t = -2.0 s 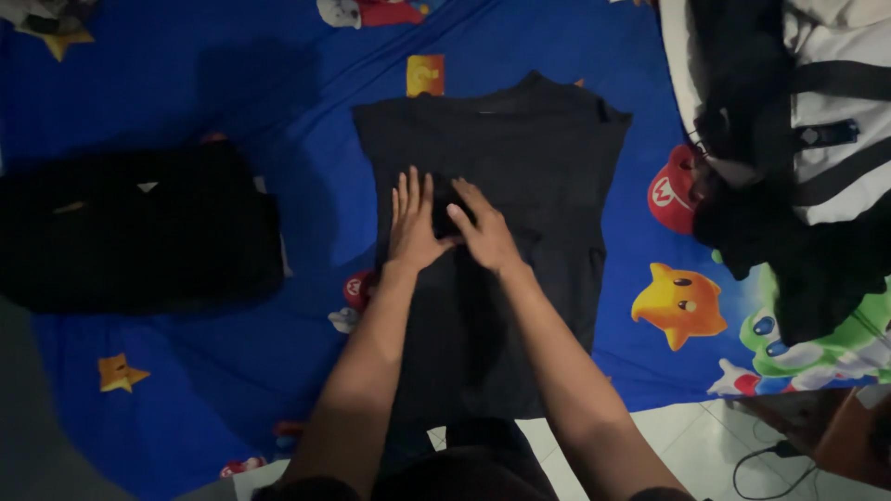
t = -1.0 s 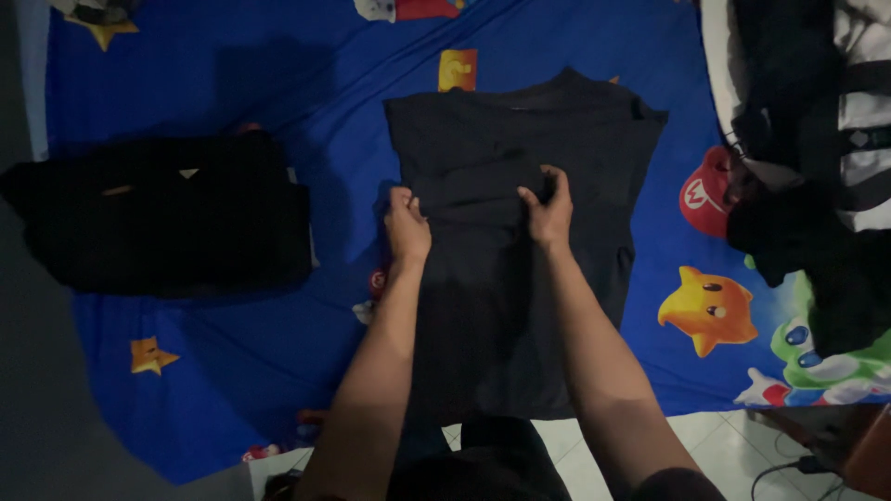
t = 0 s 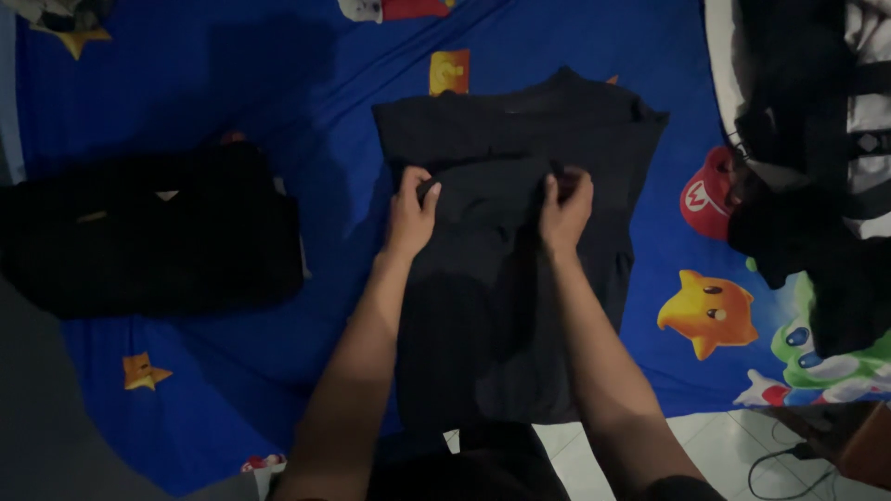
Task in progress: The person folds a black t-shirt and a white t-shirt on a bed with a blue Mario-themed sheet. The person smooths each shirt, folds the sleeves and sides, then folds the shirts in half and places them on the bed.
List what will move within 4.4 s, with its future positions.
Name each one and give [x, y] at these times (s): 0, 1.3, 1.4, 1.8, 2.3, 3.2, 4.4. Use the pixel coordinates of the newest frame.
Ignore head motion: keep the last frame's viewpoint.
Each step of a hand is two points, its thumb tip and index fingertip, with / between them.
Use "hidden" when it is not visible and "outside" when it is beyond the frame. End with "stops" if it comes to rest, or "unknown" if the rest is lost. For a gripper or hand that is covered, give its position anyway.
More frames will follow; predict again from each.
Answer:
black t-shirt: [508, 253] [497, 252] [493, 251] [495, 249] [492, 246] [504, 249] [487, 278]
left hand: [437, 185]/[428, 179] [456, 183]/[433, 170] [458, 201]/[431, 190] [436, 200]/[425, 187] [394, 175]/[390, 167] [503, 211]/[515, 143] [542, 163]/[545, 167]
right hand: [547, 178]/[563, 172] [550, 179]/[575, 166] [535, 186]/[553, 163] [497, 206]/[533, 167] [469, 202]/[514, 160] [558, 237]/[583, 208] [548, 387]/[562, 380]

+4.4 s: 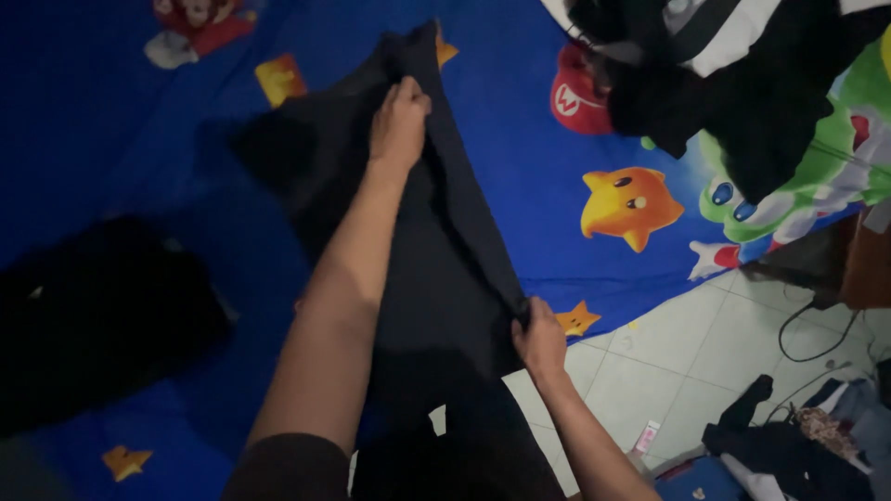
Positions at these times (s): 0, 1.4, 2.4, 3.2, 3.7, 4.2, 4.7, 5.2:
black t-shirt: [415, 244] [392, 237] [398, 231] [410, 198] [408, 152] [384, 163] [418, 171] [425, 155]
left hand: [418, 111]/[424, 114] [437, 194]/[408, 140] [415, 227]/[397, 190] [381, 214]/[356, 186] [350, 204]/[322, 194] [357, 261]/[339, 251] [444, 315]/[428, 297] [470, 307]/[460, 297]
right hand: [518, 323]/[528, 312] [493, 356]/[494, 348] [503, 338]/[523, 329] [518, 250]/[537, 232] [298, 94]/[278, 96] [268, 56]/[254, 63] [370, 46]/[348, 38] [420, 138]/[389, 102]

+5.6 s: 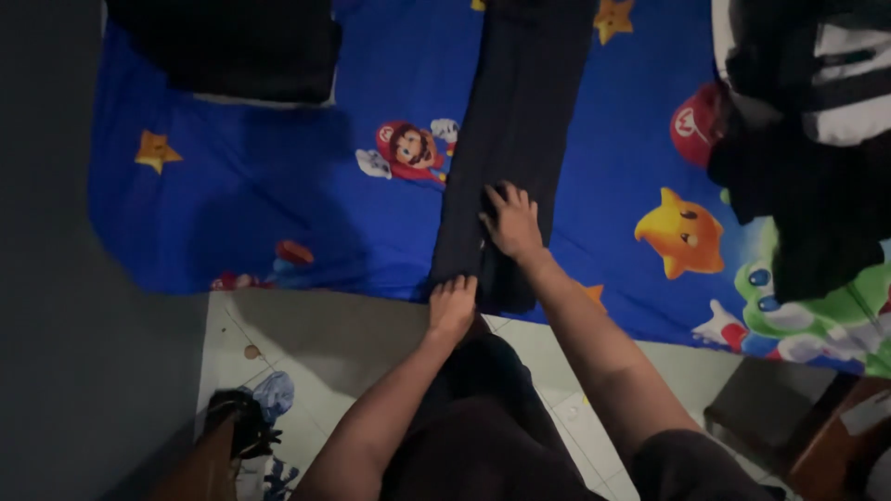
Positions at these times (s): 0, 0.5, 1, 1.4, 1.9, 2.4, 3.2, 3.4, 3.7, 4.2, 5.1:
black t-shirt: [511, 146] [507, 164] [502, 188] [515, 258] [525, 276] [506, 214] [476, 174] [478, 177] [483, 168] [496, 173] [523, 221]
left hand: [468, 293]/[471, 283] [450, 291]/[439, 275] [447, 309]/[428, 298] [475, 366]/[470, 336] [472, 372]/[474, 359] [457, 276]/[455, 254] [427, 211]/[427, 180] [426, 215]/[406, 198] [430, 252]/[411, 244] [435, 275]/[419, 262] [445, 311]/[442, 296]
right hand: [484, 216]/[486, 188] [520, 272]/[543, 255] [501, 310]/[520, 303] [529, 352]/[554, 335] [547, 386]/[548, 360] [535, 298]/[538, 278] [510, 220]/[524, 201] [516, 228]/[538, 220] [511, 263]/[520, 267] [523, 297]/[539, 275] [546, 339]/[550, 327]

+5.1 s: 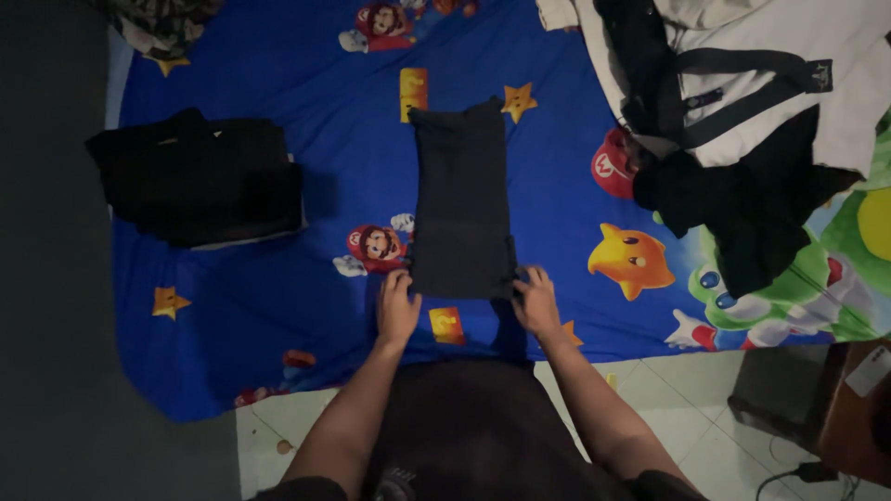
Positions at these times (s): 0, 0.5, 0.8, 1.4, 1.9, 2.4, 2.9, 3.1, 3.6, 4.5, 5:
black t-shirt: [462, 205] [453, 168] [438, 144] [433, 146] [422, 113] [424, 135] [420, 121] [418, 108] [427, 121] [394, 87] [421, 139]
left hand: [417, 295]/[412, 283] [413, 207]/[400, 205] [394, 131]/[386, 128] [393, 118]/[382, 115] [427, 118]/[418, 90] [426, 139]/[421, 114] [420, 123]/[416, 96] [422, 117]/[415, 83] [355, 139]/[362, 126] [418, 101]/[402, 64] [402, 155]/[377, 142]
right hand: [512, 301]/[512, 290] [509, 211]/[511, 208] [491, 139]/[492, 130] [466, 114]/[491, 99] [428, 126]/[442, 96] [427, 146]/[441, 108] [424, 131]/[438, 96] [422, 111]/[435, 78] [388, 176]/[395, 128] [444, 99]/[448, 91] [475, 156]/[490, 137]

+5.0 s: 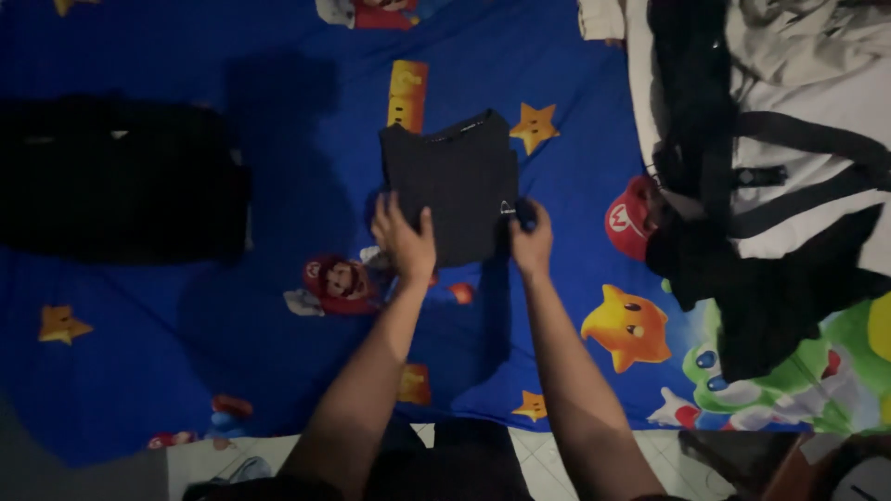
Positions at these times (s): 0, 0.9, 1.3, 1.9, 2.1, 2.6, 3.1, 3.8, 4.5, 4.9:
black t-shirt: [451, 191] [456, 222] [452, 222] [457, 226] [466, 242] [434, 330] [317, 277] [272, 213] [280, 193] [269, 207]
left hand: [428, 210]/[399, 190] [414, 228]/[402, 227] [400, 231]/[391, 241] [416, 224]/[393, 209] [418, 232]/[394, 215] [394, 288]/[366, 261] [297, 250]/[261, 227] [318, 228]/[299, 192] [322, 215]/[300, 180] [314, 223]/[292, 188]
right hand: [510, 221]/[528, 199] [507, 225]/[511, 224] [509, 212]/[518, 207] [488, 216]/[501, 207] [501, 235]/[512, 223] [484, 320]/[489, 297] [384, 267]/[402, 238] [319, 234]/[323, 192] [325, 222]/[322, 180] [318, 233]/[319, 188]

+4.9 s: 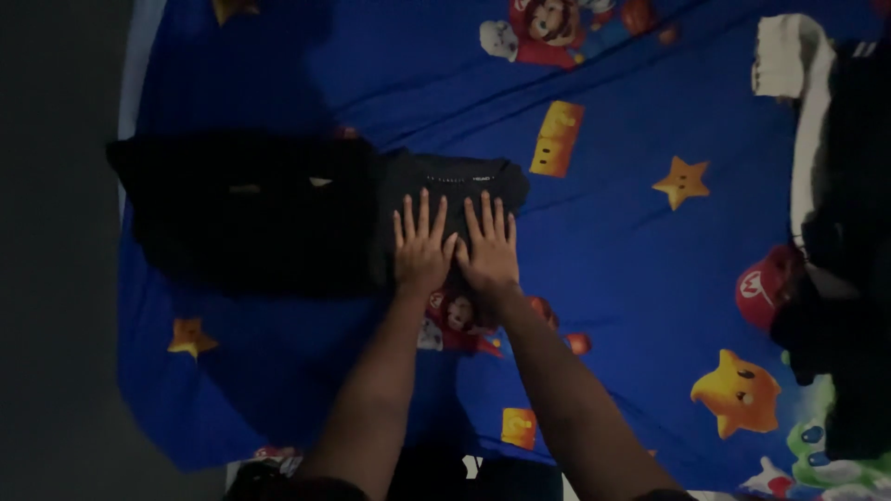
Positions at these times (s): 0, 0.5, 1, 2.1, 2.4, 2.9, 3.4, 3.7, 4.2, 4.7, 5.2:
black t-shirt: [451, 217] [472, 265] stops
left hand: [458, 233]/[445, 198] [459, 283]/[454, 251] [521, 397]/[534, 377] [595, 416]/[615, 408] [611, 416]/[631, 408] [671, 403]/[693, 396] [824, 394]/[807, 365] [824, 345]/[795, 317] [811, 324]/[780, 304] [783, 306]/[772, 288] [787, 332]/[773, 303]
right hand: [457, 242]/[466, 200] [495, 312]/[503, 275] [591, 442]/[595, 410] [643, 456]/[653, 431] [669, 452]/[679, 427] [737, 428]/[748, 403] [795, 420]/[807, 396] [795, 416]/[804, 392] [794, 414]/[805, 392] [795, 416]/[808, 395] [799, 413]/[813, 393]

